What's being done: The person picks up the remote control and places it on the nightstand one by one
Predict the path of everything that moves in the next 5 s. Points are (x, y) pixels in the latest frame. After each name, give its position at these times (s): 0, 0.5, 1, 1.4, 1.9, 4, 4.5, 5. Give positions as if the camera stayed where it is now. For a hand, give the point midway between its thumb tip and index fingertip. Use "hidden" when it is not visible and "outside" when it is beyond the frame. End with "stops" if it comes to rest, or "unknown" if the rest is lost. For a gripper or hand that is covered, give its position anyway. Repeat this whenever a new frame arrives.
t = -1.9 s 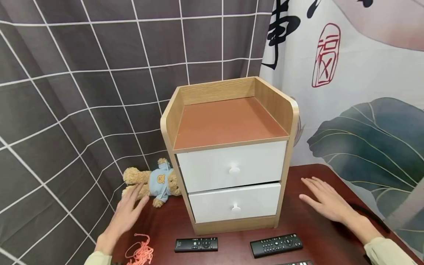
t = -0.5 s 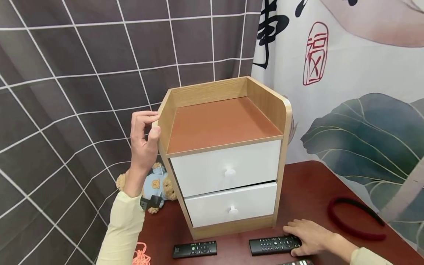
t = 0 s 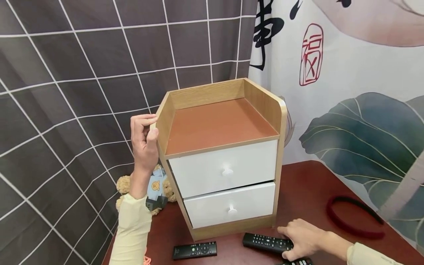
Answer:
black remote with small buttons: (268, 243) (251, 239) (233, 190) (206, 127) (183, 123) (174, 130) stops
black remote with white and colored buttons: (295, 263) (295, 263) (295, 263) (295, 263) (295, 263) hidden (257, 264) (234, 248)
right hand: (289, 251) (275, 249) (261, 206) (225, 142) (189, 129) unknown

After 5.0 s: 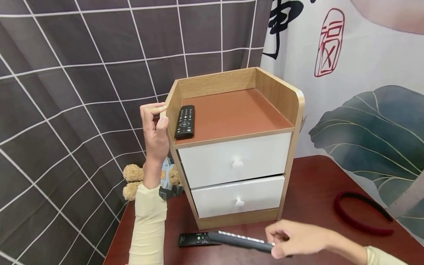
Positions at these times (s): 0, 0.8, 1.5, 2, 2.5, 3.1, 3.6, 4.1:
black remote with white and colored buttons: (246, 243) (225, 112) (216, 107) (211, 117) stops
right hand: (281, 253) (253, 136) (227, 119) (216, 115) (229, 145) (234, 200) (230, 227) (224, 250)

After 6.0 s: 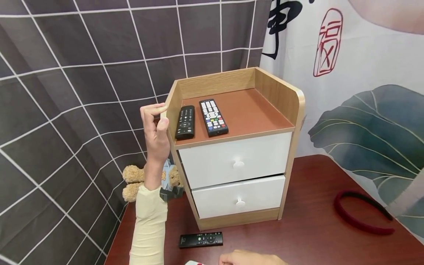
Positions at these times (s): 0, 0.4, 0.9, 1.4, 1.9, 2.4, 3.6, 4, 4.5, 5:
white and red remote: (195, 264) (215, 250) (236, 193) (250, 100) (241, 102) (240, 114) stops
right hand: outside (237, 264) (255, 211) (261, 122) (253, 114) (251, 117) (232, 222) (226, 243) (220, 247) unknown

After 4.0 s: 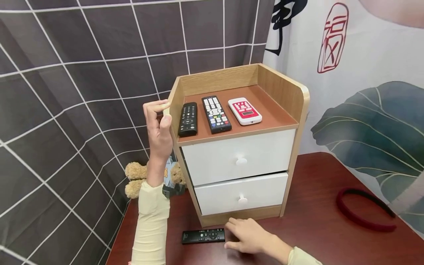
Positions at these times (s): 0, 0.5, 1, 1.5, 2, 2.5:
slim black remote with round pad: (203, 236) (203, 237) (208, 242) (214, 249) (260, 169) (279, 93)

